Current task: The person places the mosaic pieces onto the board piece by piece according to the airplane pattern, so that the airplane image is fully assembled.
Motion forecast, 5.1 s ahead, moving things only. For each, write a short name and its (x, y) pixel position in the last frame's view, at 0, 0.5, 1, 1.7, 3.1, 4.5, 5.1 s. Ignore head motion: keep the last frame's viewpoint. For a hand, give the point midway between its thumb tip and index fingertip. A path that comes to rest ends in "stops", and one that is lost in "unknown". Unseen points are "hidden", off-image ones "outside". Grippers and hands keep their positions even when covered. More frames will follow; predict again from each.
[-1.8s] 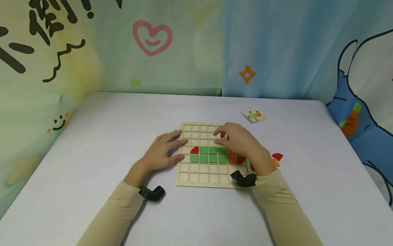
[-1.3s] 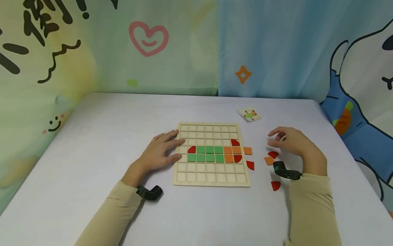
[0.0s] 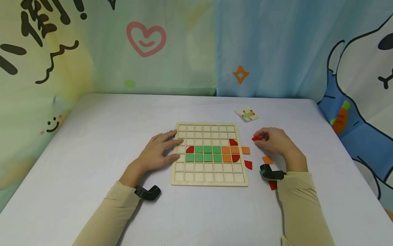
red quarter-circle tile: (257, 139) (241, 129) (190, 150) (181, 157) stops
right hand: (257, 140) (242, 132) (195, 150) (185, 157) (185, 157) (248, 148) (249, 143)

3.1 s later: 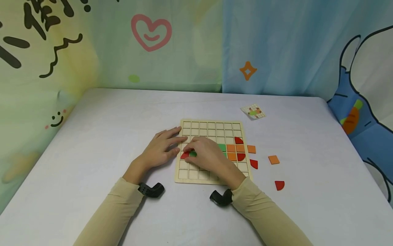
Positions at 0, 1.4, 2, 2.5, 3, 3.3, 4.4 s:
orange square tile: (251, 149) (252, 149) (251, 142) (238, 132) (217, 138) (213, 138) (213, 139)
right hand: (190, 155) (254, 147) (255, 142) (242, 133) (221, 137) (218, 137) (218, 138)

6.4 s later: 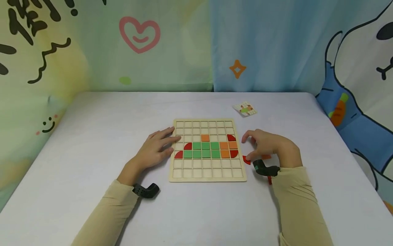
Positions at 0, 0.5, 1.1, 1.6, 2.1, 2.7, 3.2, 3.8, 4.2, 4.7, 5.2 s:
red quarter-circle tile: (246, 160) (246, 147) (245, 139) (229, 126) (211, 126) (205, 128) (205, 130) stops
right hand: (247, 149) (248, 143) (245, 140) (231, 125) (214, 125) (207, 129) (209, 128) (209, 129) (209, 131) (209, 134) (219, 127)

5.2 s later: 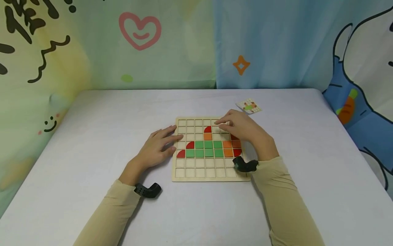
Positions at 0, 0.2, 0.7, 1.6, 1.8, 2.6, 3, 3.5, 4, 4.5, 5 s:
orange square tile: (269, 154) (269, 154) (269, 154) (257, 140) (256, 139) (249, 135) (227, 143) (209, 160) (209, 164) stops
right hand: (222, 126) (241, 128) (264, 137) (259, 140) (259, 140) (251, 136) (230, 143) (214, 160) (214, 164) stops

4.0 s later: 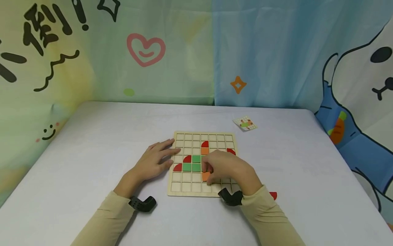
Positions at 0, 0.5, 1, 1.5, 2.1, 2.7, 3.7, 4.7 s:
red quarter-circle tile: (273, 195) (273, 195) (273, 195) (273, 195) (273, 195) hidden (267, 189) (254, 156)
right hand: (211, 177) (211, 178) (212, 179) (213, 179) (213, 178) (238, 157) (268, 187) (254, 158)

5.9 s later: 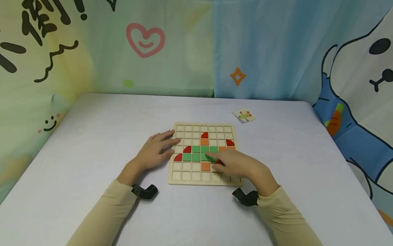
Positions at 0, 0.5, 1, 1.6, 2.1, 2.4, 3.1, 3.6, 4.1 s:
red quarter-circle tile: (219, 164) (219, 161) (207, 169) (202, 174) (201, 177) (203, 176) (205, 175) (204, 174) hidden
right hand: (213, 161) (214, 161) (209, 170) (204, 180) (206, 180) (209, 177) (213, 175) (214, 174) unknown

